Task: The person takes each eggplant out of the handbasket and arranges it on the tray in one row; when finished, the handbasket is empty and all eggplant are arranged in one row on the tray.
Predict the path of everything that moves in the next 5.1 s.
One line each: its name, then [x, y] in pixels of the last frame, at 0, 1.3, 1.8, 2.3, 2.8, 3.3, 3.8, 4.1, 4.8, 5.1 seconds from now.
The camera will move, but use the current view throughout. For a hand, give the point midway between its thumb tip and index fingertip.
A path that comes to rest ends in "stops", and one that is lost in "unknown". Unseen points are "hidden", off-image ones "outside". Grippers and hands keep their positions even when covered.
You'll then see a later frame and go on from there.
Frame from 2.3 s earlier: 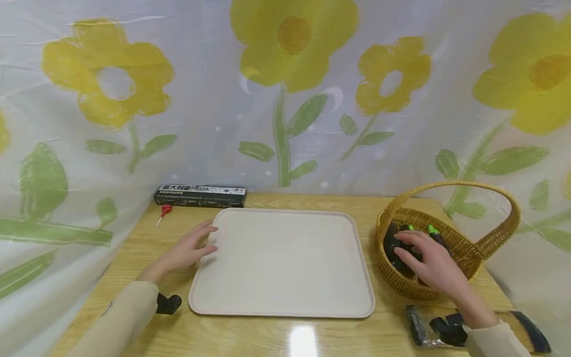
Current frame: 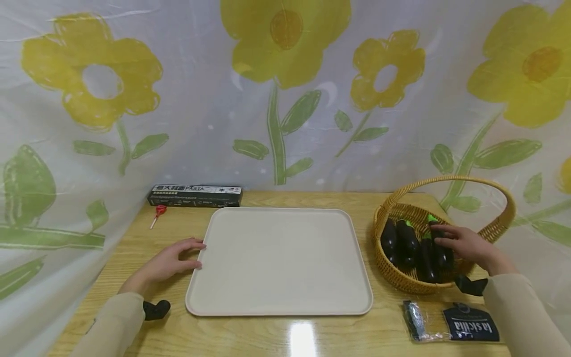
dark purple eggplant with green stem: [442, 245] [405, 276] [343, 255] [301, 245] [286, 240] [264, 244] [250, 242] [248, 242] [221, 242] [229, 243]
right hand: [422, 232] [393, 264] [332, 246] [291, 238] [275, 234] [253, 237] [240, 233] [239, 234] [229, 239] [231, 238]

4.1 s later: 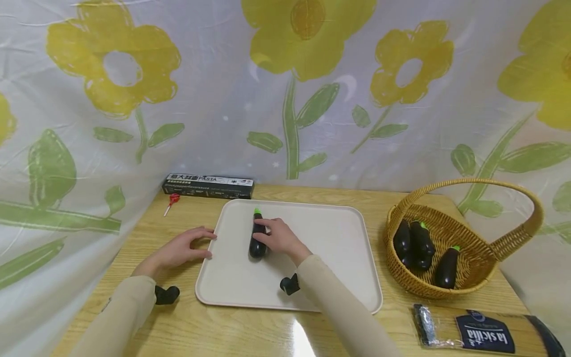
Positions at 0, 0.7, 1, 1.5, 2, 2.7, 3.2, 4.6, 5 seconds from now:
dark purple eggplant with green stem: [258, 236] [232, 234] [239, 236] stops
right hand: [249, 227] [239, 232] [241, 231] [234, 232] [231, 234] [239, 231] [313, 240] [413, 228] [410, 233]

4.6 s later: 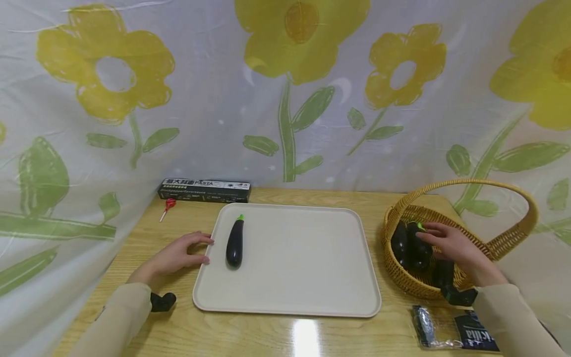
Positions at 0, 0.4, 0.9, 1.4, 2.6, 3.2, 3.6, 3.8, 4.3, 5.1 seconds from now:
dark purple eggplant with green stem: [418, 243] [417, 244] [417, 245] [431, 248] [341, 255] [279, 244] [262, 242] [257, 240] [254, 241] [252, 241]
right hand: [410, 228] [408, 234] [409, 236] [422, 235] [331, 250] [268, 239] [250, 238] [247, 236] stops

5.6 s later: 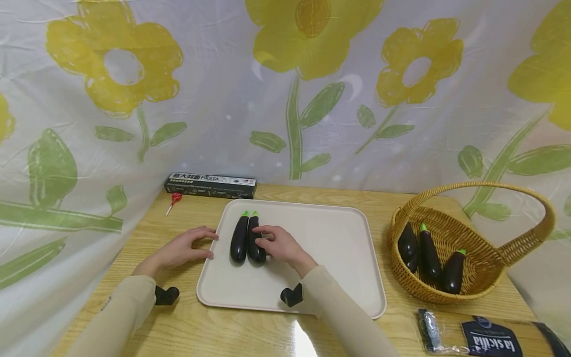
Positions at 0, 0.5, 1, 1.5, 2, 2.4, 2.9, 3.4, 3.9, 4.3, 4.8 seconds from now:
dark purple eggplant with green stem: [429, 255] [429, 255] [429, 255] [429, 255] [429, 255] [429, 255] [426, 254] [432, 247] [427, 249] [431, 247] [441, 252]
right hand: [248, 235] [253, 236] [302, 240] [418, 227] [444, 216] [422, 224] [411, 237] [417, 234] [410, 240] [413, 237] [424, 239]

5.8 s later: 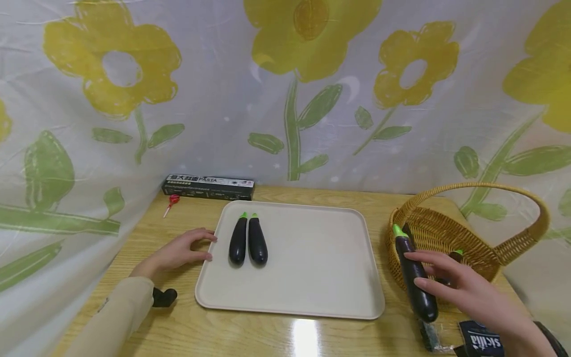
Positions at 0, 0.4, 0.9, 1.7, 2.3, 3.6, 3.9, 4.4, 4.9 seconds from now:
dark purple eggplant with green stem: [415, 275] [366, 260] [307, 244] [275, 236] [270, 239] stops
right hand: [402, 262] [353, 251] [296, 239] [264, 231] [263, 234] [382, 248] [415, 232] [409, 217] [396, 221]

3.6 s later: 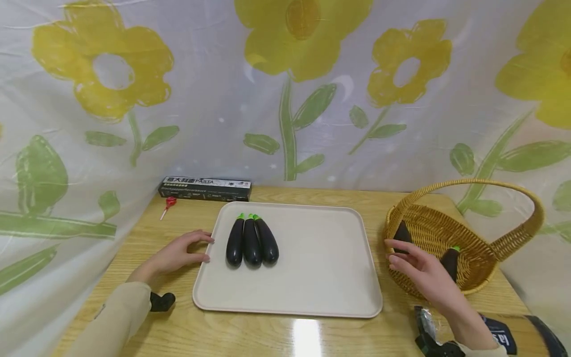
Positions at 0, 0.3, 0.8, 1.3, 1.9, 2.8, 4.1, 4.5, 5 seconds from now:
dark purple eggplant with green stem: [402, 236] [402, 236] [402, 236] [402, 236] [407, 247] [422, 252] [399, 263] [373, 254] [338, 244]
right hand: [379, 246] [411, 230] [406, 215] [393, 219] [392, 226] [408, 235] [394, 258] [365, 249] [328, 242]

